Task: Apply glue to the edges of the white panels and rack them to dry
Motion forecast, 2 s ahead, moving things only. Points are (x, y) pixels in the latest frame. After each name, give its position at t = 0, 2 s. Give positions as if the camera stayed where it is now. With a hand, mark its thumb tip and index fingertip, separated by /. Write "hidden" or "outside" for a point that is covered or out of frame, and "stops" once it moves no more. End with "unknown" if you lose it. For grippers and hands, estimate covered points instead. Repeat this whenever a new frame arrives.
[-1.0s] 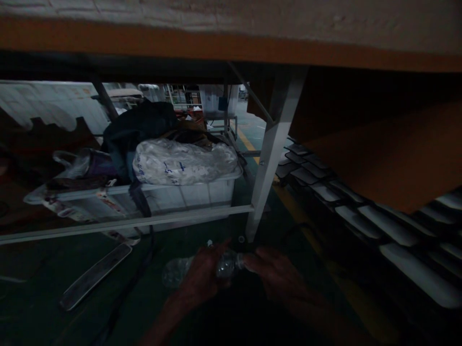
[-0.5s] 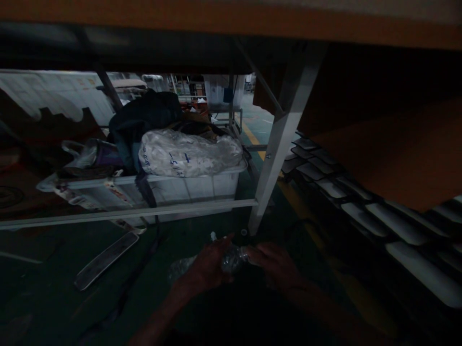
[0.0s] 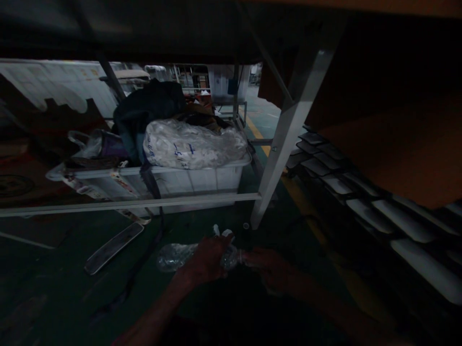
clear plastic bottle: (195, 258) (239, 255)
left hand: (223, 275)/(234, 237) (232, 248)/(229, 234)

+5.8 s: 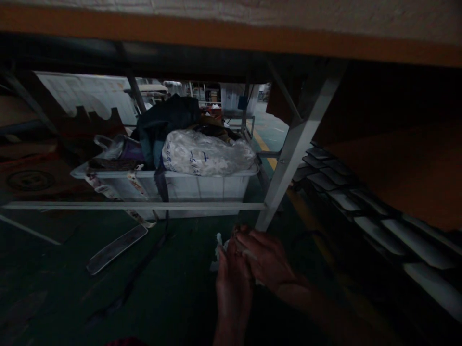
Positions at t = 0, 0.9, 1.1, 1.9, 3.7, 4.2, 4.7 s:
grayish cloth rag: (250, 259) (262, 268) (254, 286) hidden hidden (244, 264) (240, 266)
left hand: (225, 245)/(242, 229) (237, 239)/(241, 236) (231, 237)/(241, 234) (232, 241)/(243, 227) (189, 244)/(218, 228) (187, 245)/(217, 227) (187, 245)/(216, 224)
right hand: (240, 240)/(239, 234) (247, 248)/(239, 247) (242, 263)/(232, 264) unknown

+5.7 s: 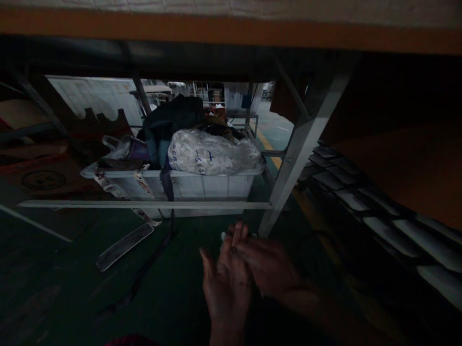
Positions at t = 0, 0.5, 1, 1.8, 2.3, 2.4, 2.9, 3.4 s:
grayish cloth rag: hidden hidden (255, 268) (244, 272) (235, 256) (240, 274) (243, 265) (242, 246)
left hand: (206, 247)/(230, 226) (223, 245)/(243, 231) (223, 241)/(242, 229) (221, 236)/(220, 241) (218, 239)/(217, 244) (216, 238)/(215, 243) (212, 240)/(206, 241) (206, 241)/(214, 222)
right hand: (237, 246)/(237, 238) (240, 243)/(232, 237) (252, 228)/(242, 225) (248, 262)/(236, 255) (247, 263)/(233, 251) (245, 262)/(230, 254) (253, 262)/(236, 254) (260, 261)/(242, 253)

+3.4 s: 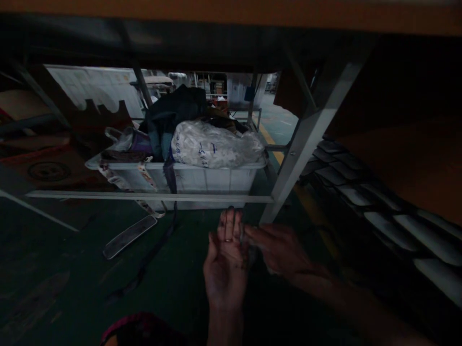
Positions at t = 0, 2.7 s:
left hand: (214, 232)/(221, 214) (227, 229)/(242, 214)

